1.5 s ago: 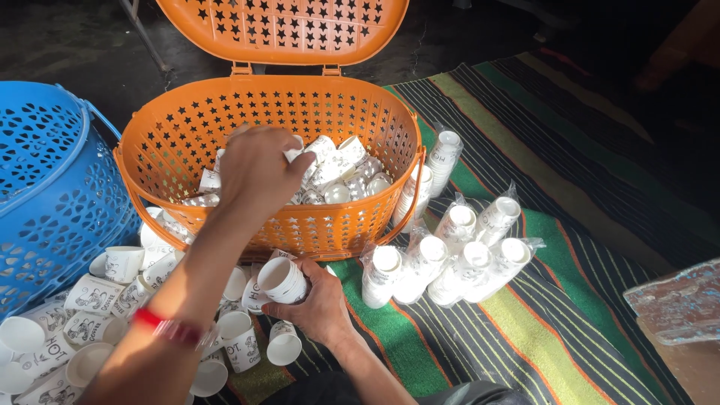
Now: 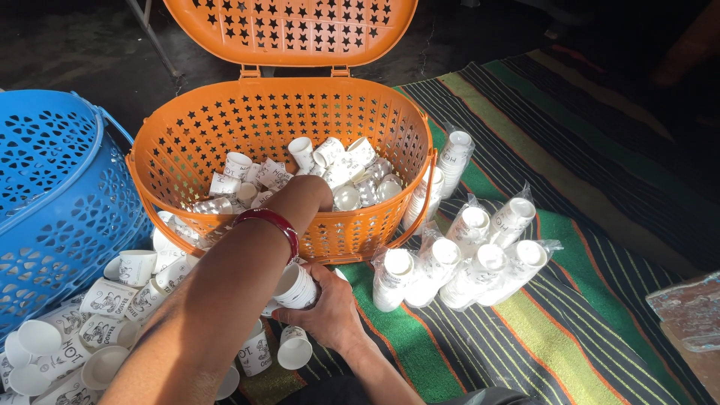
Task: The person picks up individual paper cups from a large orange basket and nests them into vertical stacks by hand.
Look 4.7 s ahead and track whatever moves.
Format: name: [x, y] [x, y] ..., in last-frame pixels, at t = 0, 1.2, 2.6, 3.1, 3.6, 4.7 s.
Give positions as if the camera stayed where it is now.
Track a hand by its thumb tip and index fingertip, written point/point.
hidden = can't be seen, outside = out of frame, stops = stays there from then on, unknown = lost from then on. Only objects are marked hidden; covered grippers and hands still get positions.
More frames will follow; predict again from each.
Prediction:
left hand: [293, 243]/[287, 230] [317, 200]/[314, 193] [255, 300]/[254, 289] [288, 262]/[282, 251] [344, 149]/[346, 134] [308, 188]/[301, 142]

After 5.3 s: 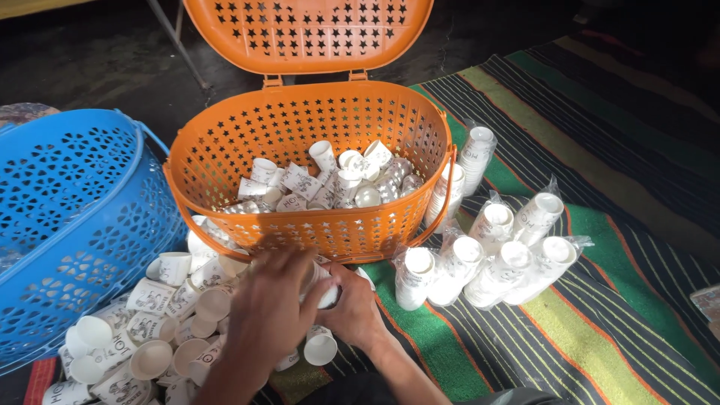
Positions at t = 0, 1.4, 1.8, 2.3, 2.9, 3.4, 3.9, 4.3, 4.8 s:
few nested printed paper cups: hidden hidden [328, 168] [256, 246] [276, 272] [293, 279] hidden hidden hidden
left hand: [330, 276]/[311, 244] [327, 167]/[337, 161] [317, 179]/[330, 137] [256, 269]/[238, 204] [283, 294]/[273, 234] [298, 300]/[294, 247] [305, 286]/[313, 255] [321, 191]/[301, 161] [335, 211]/[327, 216]

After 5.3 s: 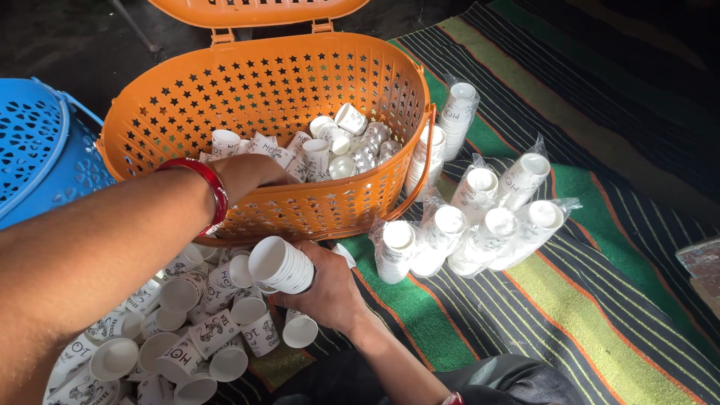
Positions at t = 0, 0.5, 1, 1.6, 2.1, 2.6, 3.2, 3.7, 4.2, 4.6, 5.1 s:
white printed paper cup: hidden hidden [294, 144] [231, 263] [257, 267] hidden hidden hidden hidden hidden hidden
white printed paper cup: hidden hidden hidden hidden hidden hidden hidden hidden [217, 182] [234, 245] [232, 256]
left hand: [309, 190]/[298, 203] [301, 192]/[315, 201] [273, 146]/[294, 119] [211, 282]/[212, 260] [248, 294]/[256, 272] [257, 157]/[254, 141] [279, 180]/[276, 190] [263, 168]/[263, 161] [190, 197]/[193, 190] [216, 262]/[201, 268] [216, 279]/[202, 283]

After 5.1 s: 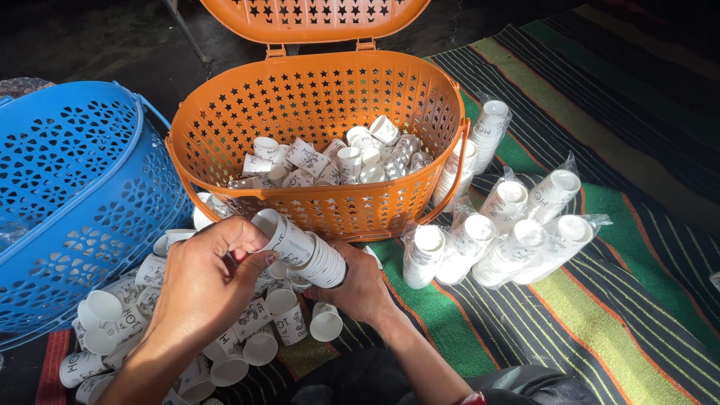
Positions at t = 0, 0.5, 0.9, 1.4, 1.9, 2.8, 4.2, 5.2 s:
white printed paper cup: hidden hidden hidden hidden hidden [312, 156] [298, 251] hidden
left hand: [268, 256]/[256, 259] [293, 267]/[284, 260] [314, 277]/[303, 256] [307, 163]/[299, 156] [303, 195]/[308, 193] [297, 157]/[311, 137] [311, 266]/[313, 240] [328, 197]/[338, 182]

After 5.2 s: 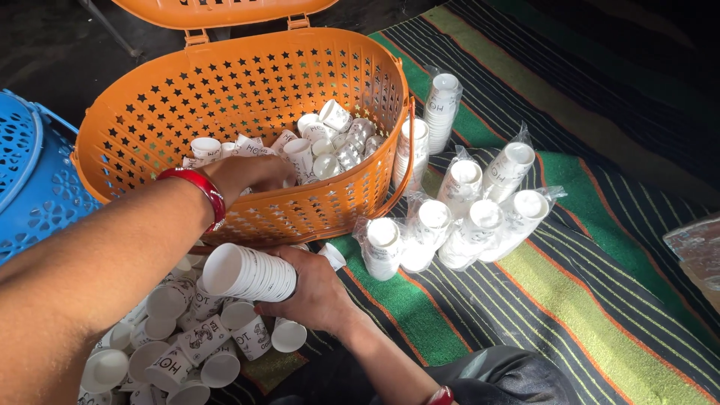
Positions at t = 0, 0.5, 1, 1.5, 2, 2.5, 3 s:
stack of nested white paper cups: [251, 273] [252, 275] [255, 274] [262, 277] [265, 269] stops
white printed paper cup: hidden hidden [260, 121] [210, 275] hidden hidden hidden
left hand: [281, 196]/[292, 178] [274, 187]/[276, 185] [279, 115]/[245, 64] [199, 278]/[200, 232] [253, 198]/[238, 192] [356, 137]/[350, 123] [355, 150]/[336, 143]

